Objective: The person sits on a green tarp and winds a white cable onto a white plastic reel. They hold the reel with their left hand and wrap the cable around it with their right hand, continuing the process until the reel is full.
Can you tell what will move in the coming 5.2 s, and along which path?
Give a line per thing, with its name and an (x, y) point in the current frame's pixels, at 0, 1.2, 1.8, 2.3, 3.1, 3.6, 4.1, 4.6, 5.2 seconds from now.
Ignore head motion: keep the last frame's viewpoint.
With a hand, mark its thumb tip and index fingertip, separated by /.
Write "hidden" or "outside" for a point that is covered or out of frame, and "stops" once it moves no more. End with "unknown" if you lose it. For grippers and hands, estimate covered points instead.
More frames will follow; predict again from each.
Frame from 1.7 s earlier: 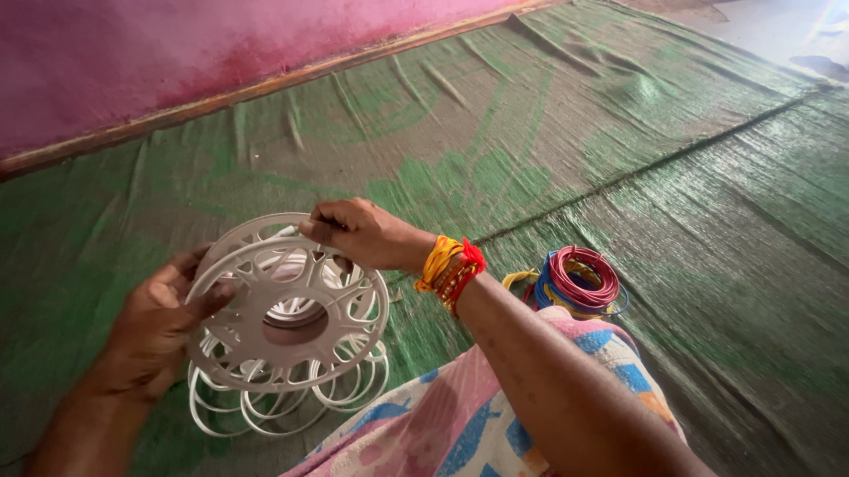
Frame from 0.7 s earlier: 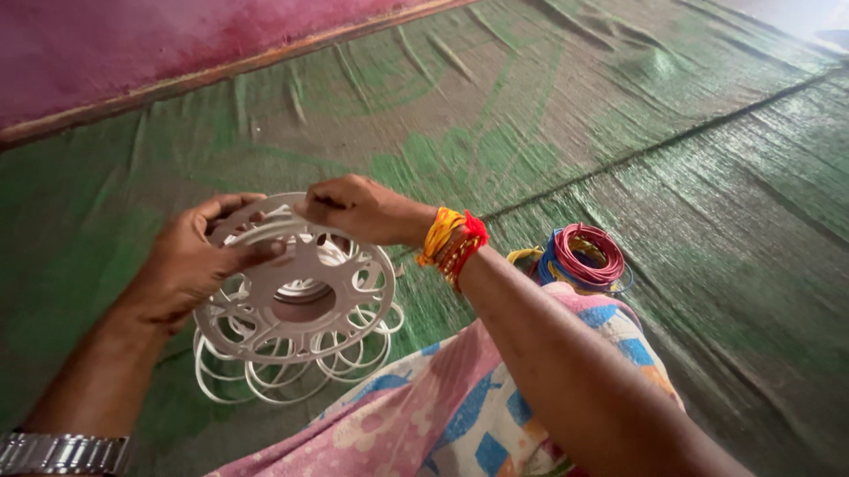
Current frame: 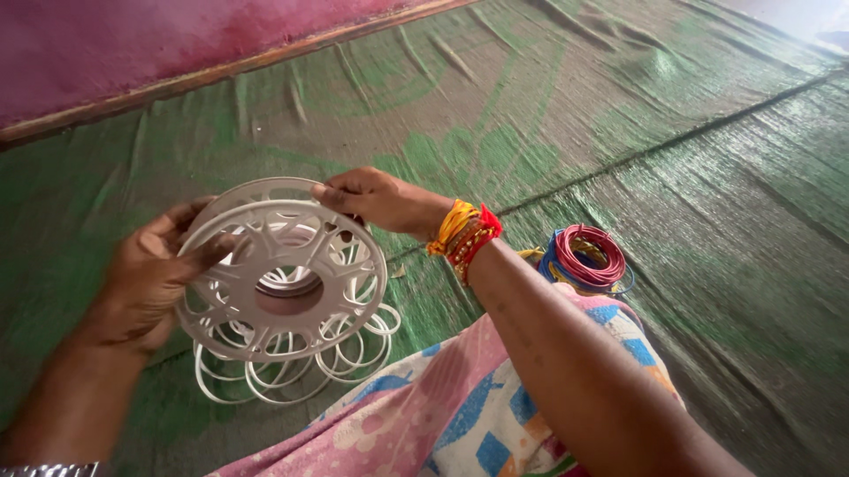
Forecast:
white plastic reel: (281, 270) (302, 280) (307, 282) (281, 272) (308, 281) (302, 279) (290, 277) (292, 278) (308, 270)
left hand: (231, 243)/(221, 207) (269, 254)/(238, 220) (304, 260)/(286, 215) (254, 253)/(237, 210) (292, 257)/(270, 215) (296, 259)/(279, 210) (268, 262)/(252, 215) (258, 262)/(246, 223) (270, 261)/(246, 224)
right hand: (317, 191)/(321, 223) (301, 207)/(316, 221) (299, 217)/(321, 227) (311, 209)/(319, 225) (303, 214)/(319, 221) (299, 219)/(320, 227) (317, 217)/(328, 232) (308, 216)/(323, 225) (313, 210)/(327, 215)

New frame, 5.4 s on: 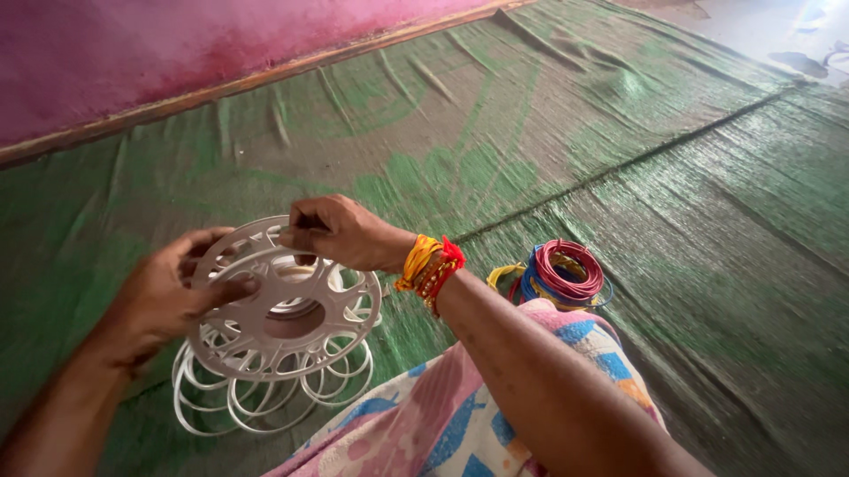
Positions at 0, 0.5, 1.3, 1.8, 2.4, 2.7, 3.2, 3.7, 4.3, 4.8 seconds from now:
white cable: (275, 392) (274, 392) (277, 384) (279, 376) (290, 364) (294, 367) (292, 366) (296, 363) (292, 358) (290, 370)
left hand: (259, 285)/(235, 239) (299, 283)/(272, 230) (276, 276)/(248, 230) (263, 286)/(232, 234) (262, 283)/(227, 240) (262, 285)/(228, 250) (274, 294)/(240, 248) (261, 300)/(228, 254) (236, 290)/(210, 259) (263, 292)/(230, 266)
right hand: (282, 240)/(300, 246) (281, 247)/(296, 247) (283, 242)/(303, 253) (282, 242)/(304, 261) (306, 227)/(317, 242) (290, 233)/(306, 245) (264, 261)/(280, 265) (289, 253)/(317, 262) (296, 233)/(308, 247) (263, 259)/(278, 265)

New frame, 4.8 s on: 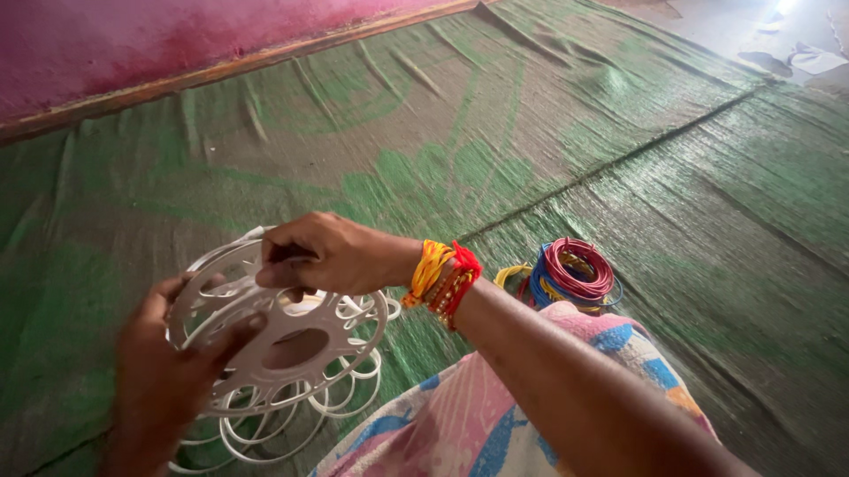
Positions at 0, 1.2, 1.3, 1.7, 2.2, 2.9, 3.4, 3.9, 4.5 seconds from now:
white plastic reel: (277, 327) (260, 315) (259, 314) (261, 315) (271, 319) (254, 307) (235, 302) (257, 308) (270, 309)
white cable: (299, 411) (304, 399) (303, 399) (302, 400) (299, 402) (308, 380) (304, 366) (303, 383) (301, 392)
left hand: (258, 317)/(215, 286) (202, 313)/(169, 292) (201, 314)/(169, 296) (197, 318)/(172, 299) (237, 310)/(204, 285) (228, 308)/(169, 278) (203, 308)/(148, 284) (243, 305)/(186, 257) (268, 287)/(215, 242)
right hand: (262, 281)/(277, 286) (292, 240)/(301, 268) (292, 235)/(301, 266) (293, 240)/(307, 263) (256, 264)/(280, 275) (274, 250)/(294, 269) (282, 240)/(301, 257) (281, 248)/(292, 259) (264, 255)/(288, 269)

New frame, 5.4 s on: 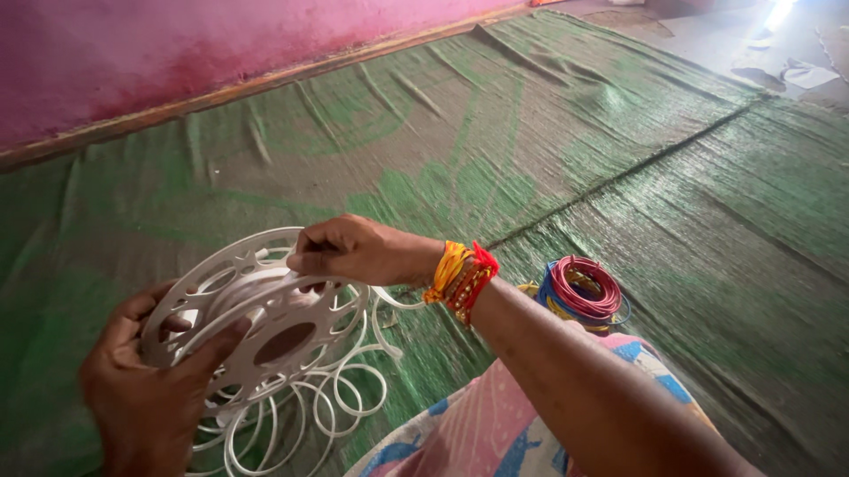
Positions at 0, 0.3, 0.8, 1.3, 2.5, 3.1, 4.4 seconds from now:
white plastic reel: (257, 322) (255, 323) (253, 325) (252, 323) (263, 343) (252, 329) (273, 343)
white cable: (312, 392) (305, 394) (308, 398) (308, 399) (305, 418) (305, 407) (305, 419)
left hand: (240, 329)/(185, 291) (222, 330)/(174, 295) (204, 333)/(167, 303) (196, 332)/(162, 304) (228, 343)/(183, 314) (196, 341)/(153, 311) (252, 344)/(204, 302)
right hand: (291, 264)/(298, 280) (295, 251)/(302, 273) (297, 253)/(302, 273) (302, 247)/(301, 270) (283, 275)/(292, 296) (287, 264)/(309, 282) (245, 292)/(278, 287)

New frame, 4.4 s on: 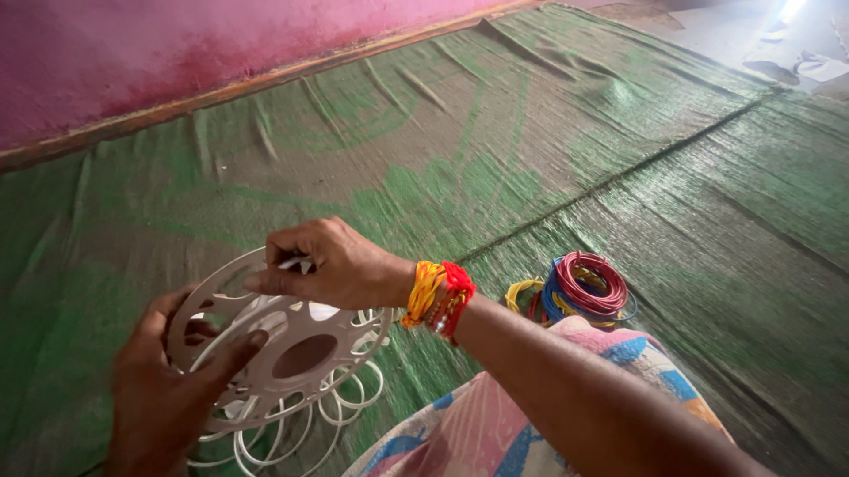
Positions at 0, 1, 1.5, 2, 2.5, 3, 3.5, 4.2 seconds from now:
white plastic reel: (279, 338) (256, 322) (267, 313) (285, 323) (280, 333) (271, 333) (262, 321) (293, 329)
left hand: (258, 338)/(210, 296) (199, 342)/(159, 302) (194, 336)/(166, 300) (232, 341)/(201, 311) (251, 340)/(215, 302) (234, 340)/(197, 299) (201, 336)/(166, 305) (251, 339)/(209, 297)
right hand: (250, 287)/(283, 282) (294, 247)/(316, 274) (290, 218)/(300, 246) (268, 263)/(287, 267) (266, 284)/(290, 276) (277, 262)/(300, 275) (290, 234)/(306, 263) (266, 276)/(290, 272)

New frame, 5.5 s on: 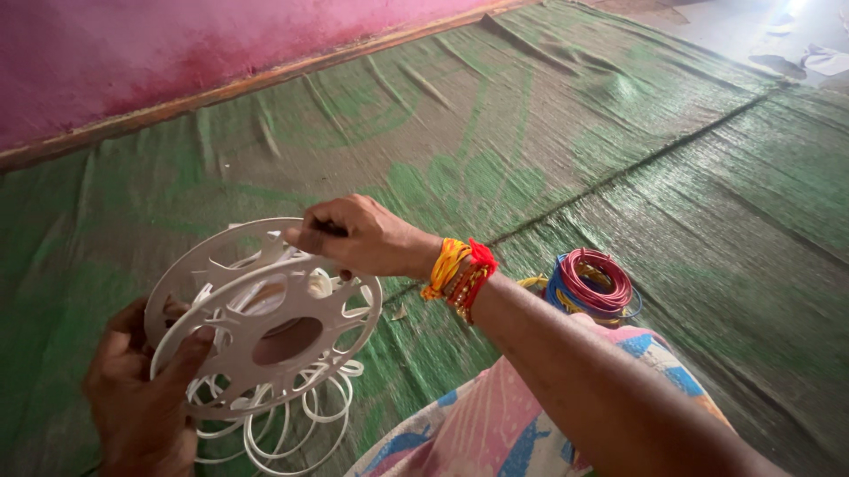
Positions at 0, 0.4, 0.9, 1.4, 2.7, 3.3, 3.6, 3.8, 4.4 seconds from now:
white plastic reel: (264, 319) (276, 317) (287, 313) (292, 333) (270, 320) (295, 323) (292, 332) (294, 336) (272, 317)
white cable: (297, 409) (295, 416) (294, 409) (295, 421) (291, 417) (291, 414) (293, 418) (295, 427) (291, 413)
left hand: (201, 333)/(170, 301) (211, 333)/(188, 300) (224, 342)/(187, 289) (259, 333)/(221, 290) (205, 336)/(175, 302) (251, 340)/(204, 300) (263, 331)/(224, 306) (267, 333)/(223, 306) (214, 333)/(182, 308)
right hand: (287, 235)/(315, 258) (280, 229)/(303, 255) (274, 245)/(292, 251) (262, 285)/(283, 278) (282, 235)/(312, 262) (266, 276)/(290, 271) (256, 288)/(288, 283) (257, 288)/(288, 287) (283, 251)/(303, 260)

